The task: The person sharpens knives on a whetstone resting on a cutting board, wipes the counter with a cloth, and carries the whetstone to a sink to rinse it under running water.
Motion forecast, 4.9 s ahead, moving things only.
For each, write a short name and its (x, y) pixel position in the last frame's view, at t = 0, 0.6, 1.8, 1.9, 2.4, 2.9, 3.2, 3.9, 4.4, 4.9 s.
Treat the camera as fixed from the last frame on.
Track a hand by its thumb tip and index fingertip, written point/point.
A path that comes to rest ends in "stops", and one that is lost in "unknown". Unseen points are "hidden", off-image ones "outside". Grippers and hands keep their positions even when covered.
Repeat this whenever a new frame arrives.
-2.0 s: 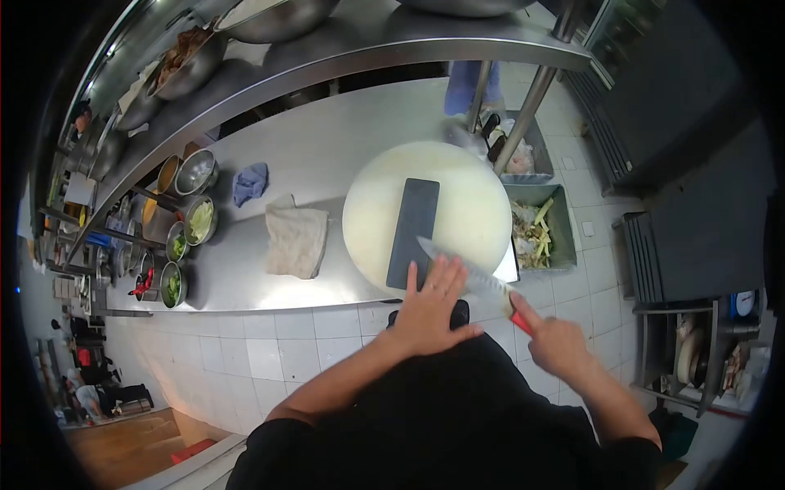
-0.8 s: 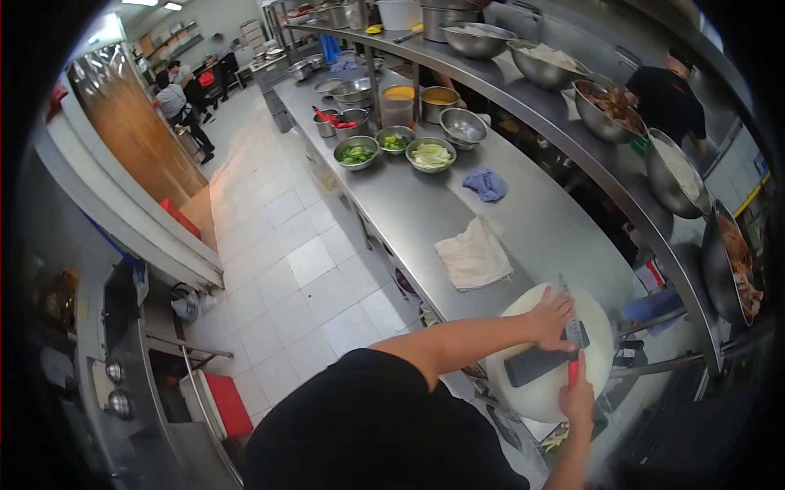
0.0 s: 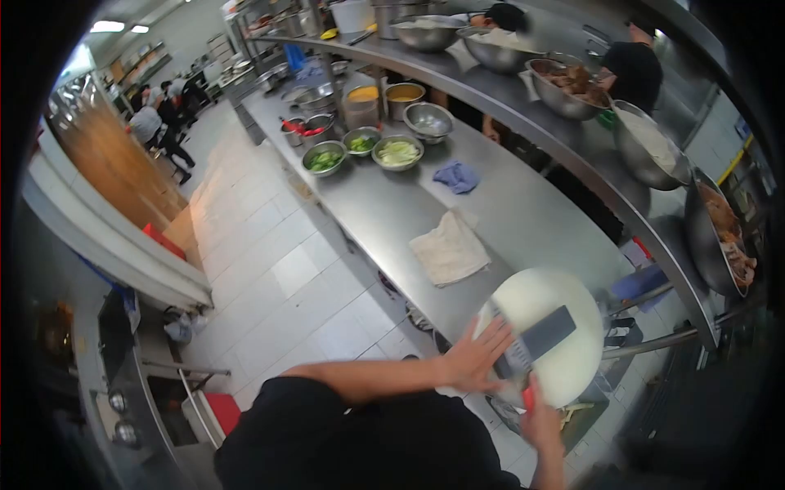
red-handled chef's knife: (515, 355) (534, 363) (557, 348) (556, 346) (557, 343) (558, 349) (559, 364) hidden hidden hidden
steel pot of chopped greens: hidden hidden hidden hidden (357, 248) (354, 251) (352, 259) (354, 262) (366, 258) (373, 258)
left hand: (511, 375)/(517, 324) (517, 393)/(533, 344) (531, 361)/(540, 312) (433, 303)/(417, 270) (363, 256)/(356, 259) (362, 262)/(355, 259) (363, 267)/(358, 264) (368, 266)/(361, 264) (374, 262)/(370, 259) (389, 266)/(374, 262)
right hand: (531, 408)/(539, 365) (529, 429)/(546, 387) (545, 413)/(570, 375) (538, 405)/(563, 368) (536, 391)/(555, 355) (538, 387)/(556, 351) (543, 388)/(560, 354) (539, 385)/(565, 360) (534, 381)/(560, 362) (541, 386)/(567, 361)

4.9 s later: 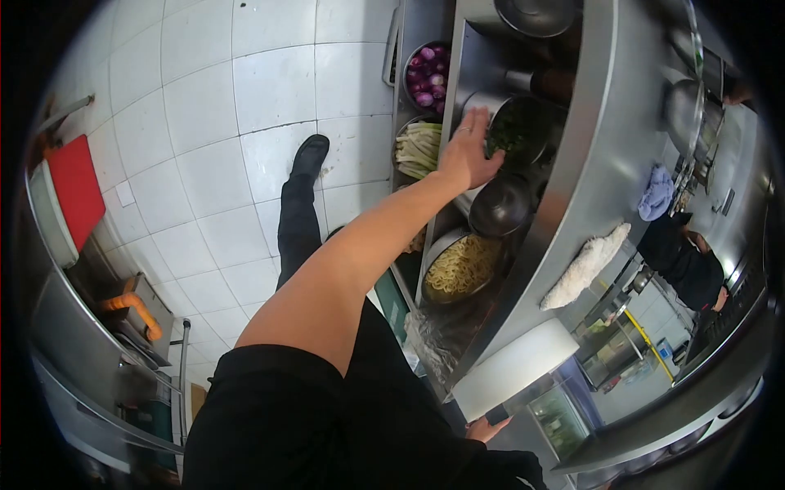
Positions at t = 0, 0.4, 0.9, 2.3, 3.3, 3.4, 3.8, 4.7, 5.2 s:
red-handled chef's knife: hidden (521, 406) (528, 424) (508, 428) (495, 435) (507, 430) (515, 424) (524, 416) (509, 423)
left hand: (498, 149)/(477, 103) (447, 218)/(428, 175) (523, 441)/(551, 430) (494, 442)/(525, 420) (480, 450)/(505, 431) (491, 443)/(515, 424) (503, 436)/(527, 416) (509, 426)/(541, 409) (491, 438)/(525, 421)
right hand: (487, 408)/(513, 407) (494, 412)/(523, 412) (482, 431)/(515, 422) (469, 440)/(501, 431) (453, 454)/(481, 442) (462, 450)/(491, 440) (470, 443)/(499, 433) (483, 432)/(515, 420) (468, 439)/(498, 429)

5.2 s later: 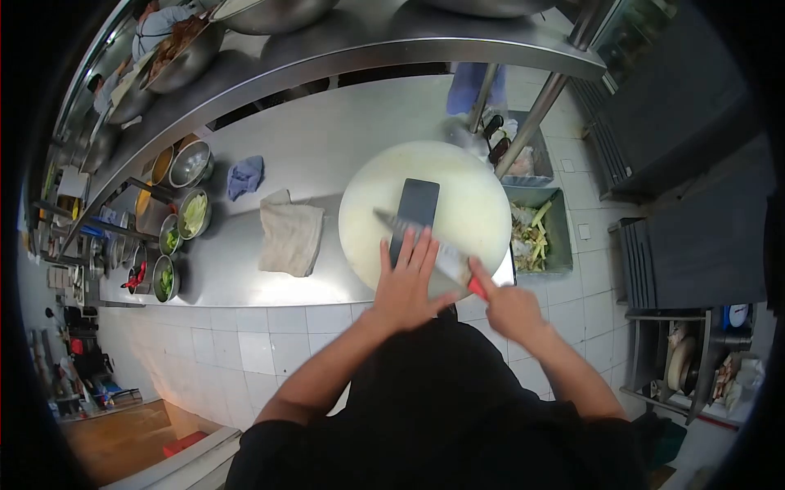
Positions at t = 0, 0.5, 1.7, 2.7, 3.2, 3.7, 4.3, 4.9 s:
red-handled chef's knife: (439, 255) (472, 249) (416, 214) (457, 258) (420, 239) (417, 202) (461, 288) (469, 309)
left hand: (454, 286)/(431, 231) (483, 286)/(467, 229) (431, 241)/(403, 195) (466, 288)/(448, 235) (433, 269)/(406, 221) (435, 232)/(403, 189) (471, 321)/(450, 267) (480, 333)/(456, 275)
right hand: (495, 298)/(477, 252) (524, 302)/(509, 255) (470, 261)/(450, 214) (509, 309)/(494, 260) (476, 292)/(456, 241) (469, 258)/(450, 207) (491, 322)/(475, 316) (492, 319)/(494, 334)

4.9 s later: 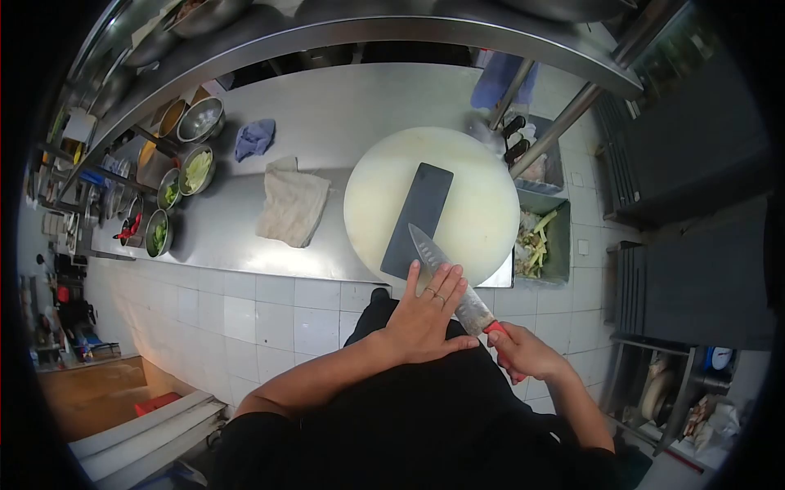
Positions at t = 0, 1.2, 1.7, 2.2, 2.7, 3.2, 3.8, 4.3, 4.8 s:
red-handled chef's knife: (467, 304) (473, 226) (471, 219) (481, 250) (481, 251) (446, 178) (455, 151) (362, 192) (345, 236)
left hand: (475, 330)/(459, 267) (487, 253)/(467, 196) (485, 246)/(463, 188) (487, 286)/(475, 222) (486, 286)/(475, 223) (465, 193)/(439, 147) (451, 143)/(421, 103) (297, 135)/(353, 127) (270, 164)/(305, 147)
right hand: (488, 318)/(488, 333) (486, 256)/(487, 276) (486, 241)/(487, 264) (502, 275)/(501, 297) (501, 279)/(498, 299) (456, 203)/(458, 222) (457, 169)/(460, 184) (391, 209)/(378, 242) (358, 226)/(352, 264)

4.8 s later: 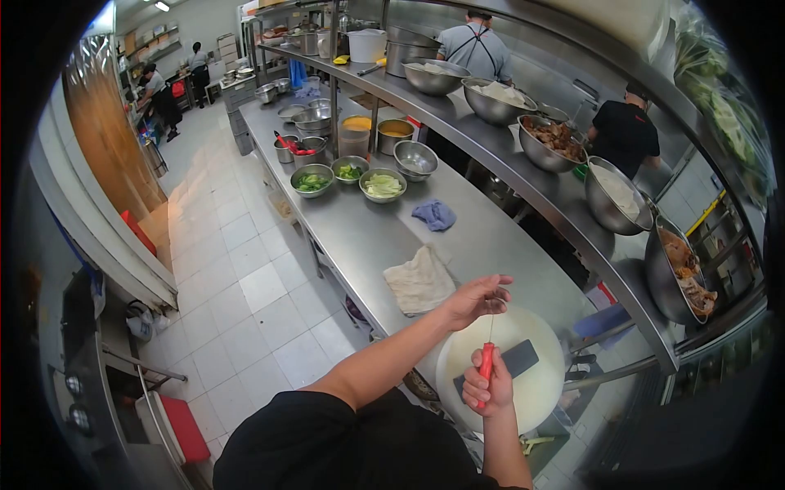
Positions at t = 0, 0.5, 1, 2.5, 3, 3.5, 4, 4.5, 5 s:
red-handled chef's knife: (489, 343) (472, 332) (487, 353) (487, 367) (517, 460) (513, 462) (534, 443) (554, 424) (554, 424)
beige cloth: (420, 282) (420, 282) (420, 282) (423, 250) (429, 284) (434, 294) (436, 298) stops
left hand: (496, 270)/(510, 278) (468, 239)/(491, 256) (470, 268)/(457, 259) (442, 248)/(444, 239) (444, 315)/(442, 289) (437, 337)/(447, 311) (440, 339)/(448, 310) (392, 348)/(380, 352) (312, 466)/(303, 462)
right hand: (498, 345)/(481, 360) (482, 361)/(463, 377) (490, 386)/(473, 395) (481, 430)/(501, 400) (495, 477)/(513, 472) (489, 480)/(505, 473) (519, 458)/(525, 454) (606, 379)/(611, 376) (590, 339)/(594, 334)

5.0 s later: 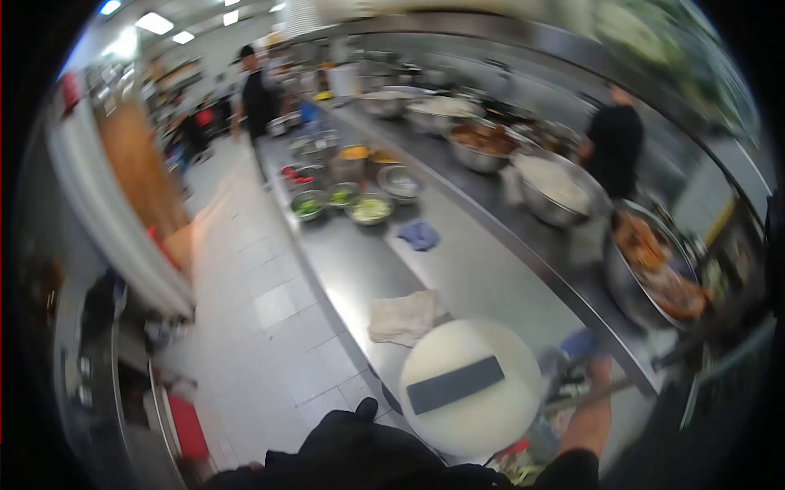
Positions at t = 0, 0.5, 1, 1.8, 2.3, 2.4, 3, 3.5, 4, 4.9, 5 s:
beige cloth: (406, 318) (406, 318) (406, 318) (406, 318) (406, 318) (406, 318) (406, 318) (406, 318) (407, 312) (508, 318) (500, 312)
left hand: (278, 458)/(273, 456) (326, 405)/(319, 397) (308, 442)/(298, 440) (337, 391)/(331, 383) (372, 335)/(375, 329) (365, 346)/(368, 340) (282, 435)/(285, 433) (321, 402)/(318, 395) (418, 328)/(411, 303) (502, 318)/(518, 320) (489, 317)/(508, 318)
right hand: (583, 359)/(589, 353) (598, 337)/(596, 342) (595, 336)/(598, 335) (675, 375)/(679, 370) (662, 453)/(663, 447) (659, 434)/(659, 429) (644, 370)/(647, 371) (620, 360)/(620, 362) outside outside outside

